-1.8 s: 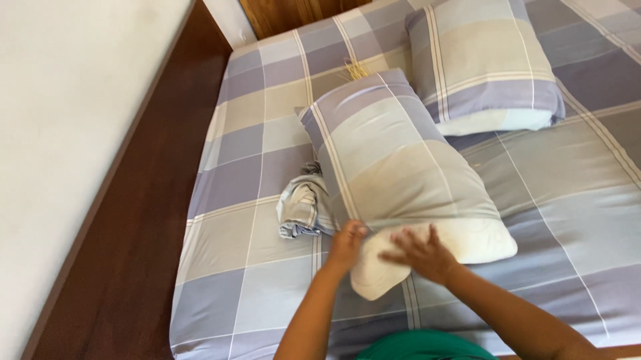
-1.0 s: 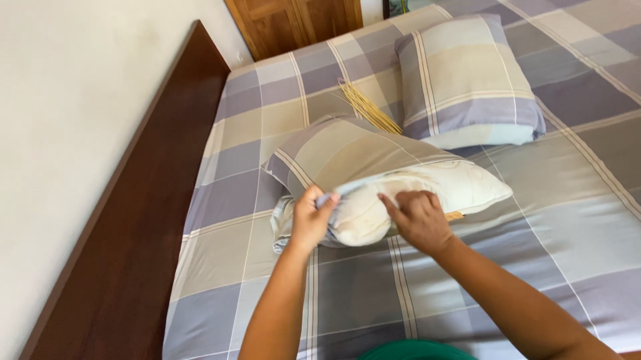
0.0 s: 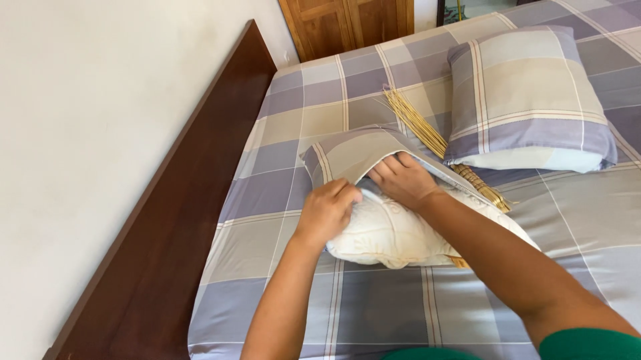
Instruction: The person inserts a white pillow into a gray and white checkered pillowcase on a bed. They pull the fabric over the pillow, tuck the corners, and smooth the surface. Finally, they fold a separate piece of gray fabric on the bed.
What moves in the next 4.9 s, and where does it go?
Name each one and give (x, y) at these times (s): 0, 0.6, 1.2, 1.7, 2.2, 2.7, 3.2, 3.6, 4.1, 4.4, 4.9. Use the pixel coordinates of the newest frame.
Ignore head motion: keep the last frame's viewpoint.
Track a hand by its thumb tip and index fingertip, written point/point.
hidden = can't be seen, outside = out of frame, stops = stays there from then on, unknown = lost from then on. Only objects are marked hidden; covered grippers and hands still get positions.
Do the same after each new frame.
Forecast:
white pillow: (411, 230) (413, 216) (437, 259) (456, 222) (476, 156) (430, 161) (415, 167) (422, 128) (396, 126) (363, 146) (381, 142)
checkered pillowcase: (366, 160) (349, 166) (381, 163) (381, 208) (394, 205) (363, 213) (359, 213) (363, 193) (378, 176) (358, 195) (340, 136)
left hand: (350, 201)/(355, 199) (358, 255)/(340, 235) (375, 199)/(334, 163) (369, 138)/(374, 107) (350, 140)/(362, 119) (325, 133)/(326, 128) (289, 134)/(305, 107) (298, 132)/(296, 127) (320, 146)/(311, 138) (300, 142)/(307, 133) (392, 138)/(395, 135)
right hand: (380, 177)/(374, 164) (376, 155)/(377, 147) (367, 196)/(367, 181) (405, 154)/(412, 110) (402, 178)/(395, 148) (330, 227)/(325, 175) (349, 241)/(336, 189) (348, 195)/(338, 154) (340, 199)/(329, 187) (398, 171)/(431, 120) (386, 155)/(385, 138)

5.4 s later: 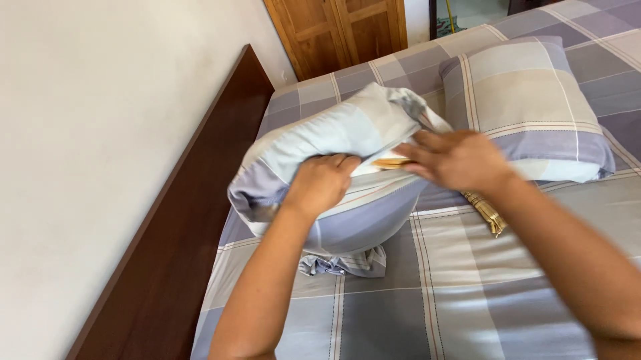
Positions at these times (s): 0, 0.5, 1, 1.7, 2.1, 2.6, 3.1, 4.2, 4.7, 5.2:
white pillow: (379, 163) (361, 200) hidden hidden hidden hidden hidden hidden hidden hidden
checkered pillowcase: (335, 165) (346, 171) (415, 260) (442, 238) (441, 237) (336, 264) (339, 260) (392, 276) (393, 263) (537, 190)
left hand: (347, 175)/(357, 164) (290, 218)/(302, 208) (322, 307)/(303, 233) (424, 251)/(439, 253) (433, 275)/(461, 267) (258, 315)/(264, 305) (311, 315)/(294, 274) (365, 355)/(327, 325) unknown
right hand: (405, 170)/(401, 149) (455, 128)/(463, 103) (425, 185)/(438, 172) (427, 158)/(438, 140) (473, 180)/(442, 191) (388, 239)/(409, 218) (381, 229)/(392, 217) (455, 311)/(470, 291) (467, 291)/(476, 297) outside

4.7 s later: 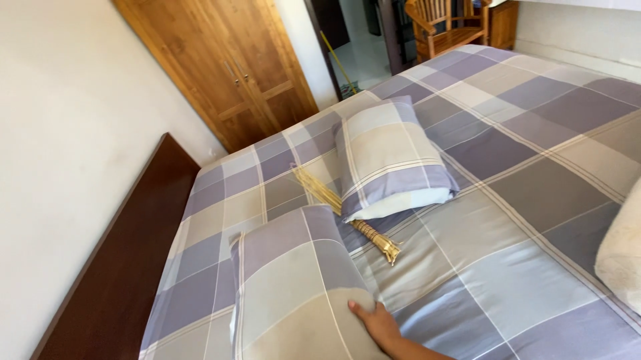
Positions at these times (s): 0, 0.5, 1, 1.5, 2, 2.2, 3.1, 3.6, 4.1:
checkered pillowcase: (301, 295) (412, 185) (531, 126) (482, 157) stops
gray checkered fabric cover: (255, 283) (255, 283) (255, 283) (255, 283) (255, 283) (255, 283) (314, 288) (330, 309) (328, 304)
right hand: (352, 302)/(372, 306) (490, 192)/(488, 185) (502, 194)/(512, 163) (453, 245)/(446, 217) (409, 308)/(405, 288) (406, 316)/(403, 300) (390, 274)/(385, 258) (365, 276)/(359, 268) (374, 277)/(367, 266)

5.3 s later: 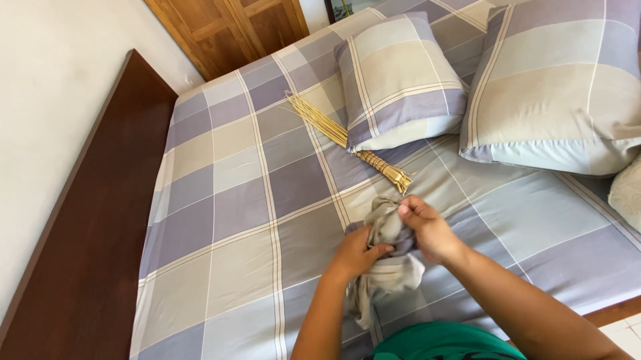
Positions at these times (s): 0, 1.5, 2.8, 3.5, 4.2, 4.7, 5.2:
gray checkered fabric cover: (386, 255) (417, 230) (391, 252) (394, 232) (394, 232) (429, 242) (388, 227)
left hand: (388, 248)/(378, 227) (337, 235)/(330, 235) (368, 222)/(363, 193) (344, 235)/(347, 226) (377, 206)/(372, 193) (386, 208)/(368, 180) (359, 185)/(369, 182)
right hand: (407, 203)/(404, 209) (489, 163)/(473, 164) (399, 233)/(396, 226) (423, 190)/(421, 193) (420, 176)/(402, 182) (427, 172)/(424, 180) (416, 199)/(418, 169)

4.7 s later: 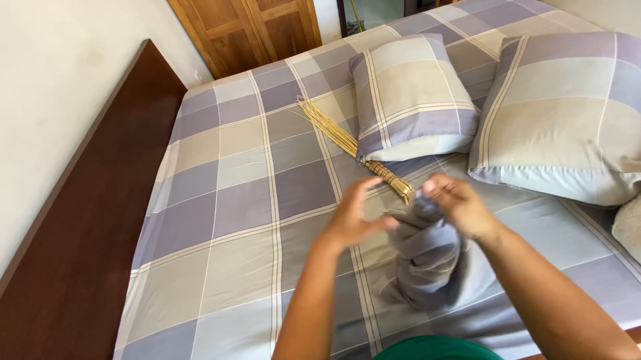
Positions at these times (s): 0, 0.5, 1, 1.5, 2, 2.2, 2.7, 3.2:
gray checkered fabric cover: (431, 250) (391, 232) (374, 252) (412, 232) (337, 216) (339, 218) (345, 229) (333, 202)
left hand: (391, 213)/(376, 184) (365, 188)/(375, 187) (334, 198)/(348, 192) (319, 258)/(328, 247) (407, 253)/(395, 221) (370, 215)/(380, 207) (393, 249)/(388, 227) (331, 189)/(333, 185)
right hand: (434, 183)/(429, 191) (421, 207)/(427, 178) (371, 254)/(362, 237) (504, 146)/(500, 143) (424, 199)/(424, 191) (398, 230)/(398, 196) (429, 206)/(419, 205) (541, 225)/(533, 202)

